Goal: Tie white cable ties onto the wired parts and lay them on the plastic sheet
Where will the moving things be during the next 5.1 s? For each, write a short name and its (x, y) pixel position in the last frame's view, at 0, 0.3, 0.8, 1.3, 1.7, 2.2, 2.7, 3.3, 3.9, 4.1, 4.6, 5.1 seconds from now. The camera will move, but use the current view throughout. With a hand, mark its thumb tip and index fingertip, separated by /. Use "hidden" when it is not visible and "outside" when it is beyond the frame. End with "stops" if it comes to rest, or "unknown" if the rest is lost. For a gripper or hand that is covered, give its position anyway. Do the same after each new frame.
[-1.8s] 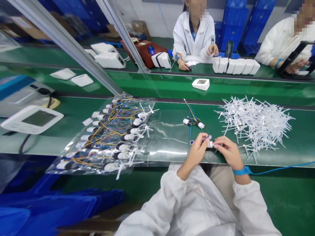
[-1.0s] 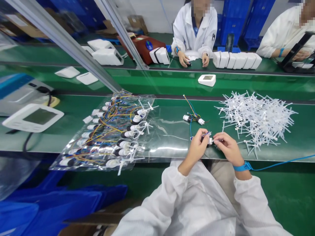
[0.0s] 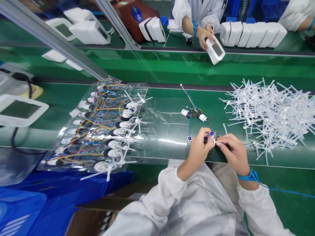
white cross-shaped tie: (220, 142) (222, 143) (220, 143) (221, 144) (219, 144) (220, 144) (222, 144) (226, 141) (229, 146) (228, 149) stops
left hand: (213, 137)/(212, 135) (215, 138)/(213, 135) (210, 133)/(210, 133) (212, 134)/(211, 133) (211, 134)/(211, 133) (211, 134)/(211, 132) (212, 134)/(212, 133) (212, 134)/(211, 133) (214, 136)/(214, 135) (212, 135)/(213, 135) (216, 140)/(218, 136) (215, 139)/(219, 134)
right hand: (219, 143)/(215, 145) (219, 143)/(216, 145) (218, 143)/(217, 142) (217, 142)/(215, 143) (216, 142)/(213, 144) (217, 142)/(215, 143) (218, 143)/(216, 145) (228, 138)/(227, 134) (232, 136)/(237, 127) (230, 136)/(231, 131) (226, 137)/(225, 131) (224, 137)/(222, 135)

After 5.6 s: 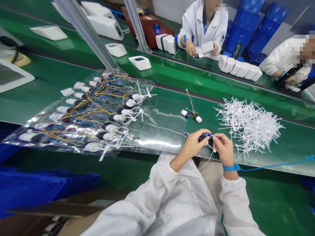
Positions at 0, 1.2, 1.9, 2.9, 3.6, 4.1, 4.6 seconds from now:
black and white wired pump part: (204, 137) (205, 138) (205, 137) (206, 138) (203, 134) (211, 136) (214, 141)
white cross-shaped tie: (214, 150) (211, 148) (212, 148) (214, 148) (216, 138) (224, 138) (226, 138)
left hand: (209, 137)/(211, 134) (207, 136)/(210, 136) (207, 137)/(209, 135) (208, 138)/(210, 137) (205, 132)/(205, 130) (210, 130)/(210, 131) (216, 133)/(214, 140)
right hand: (213, 137)/(212, 137) (212, 137)/(211, 138) (212, 136)/(211, 136) (213, 137)/(211, 138) (224, 135)/(219, 131) (213, 140)/(212, 134) unknown

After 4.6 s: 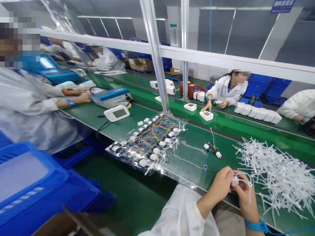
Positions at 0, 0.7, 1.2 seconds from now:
black and white wired pump part: (234, 180) (240, 178) (233, 170)
left hand: (235, 170)/(234, 179) (243, 189)/(243, 176) (236, 176)/(237, 173)

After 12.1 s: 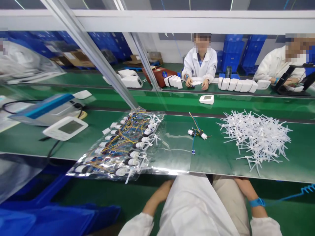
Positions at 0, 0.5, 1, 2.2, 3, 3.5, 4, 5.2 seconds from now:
black and white pump part with yellow and blue wires: (197, 133) (197, 133) (197, 137) (195, 139) (197, 137) (198, 138) (198, 136) (201, 138)
right hand: (232, 174)/(231, 172) (230, 174)/(229, 168) (234, 176)/(234, 180) (198, 139)/(193, 136) (203, 132)/(203, 132) (207, 131)/(208, 131) (210, 129)/(211, 130) (213, 127)/(215, 128)

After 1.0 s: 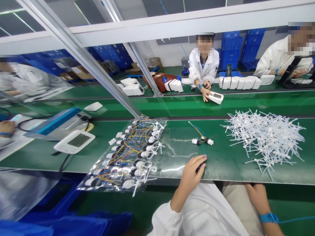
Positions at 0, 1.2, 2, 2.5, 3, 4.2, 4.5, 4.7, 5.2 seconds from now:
left hand: (204, 164)/(208, 158) (201, 142)/(201, 141) (199, 142)/(200, 138) (196, 139)/(200, 141) (194, 138)/(199, 140) (204, 147)/(202, 140) (202, 144)/(202, 141) (202, 143)/(200, 140) (205, 147)/(203, 139)
right hand: (244, 179)/(245, 183) (203, 143)/(198, 140) (208, 136)/(209, 136) (212, 135)/(213, 134) (215, 133)/(216, 133) (219, 131)/(220, 131) (212, 132)/(213, 134) (205, 141)/(204, 138) (206, 138)/(208, 140)

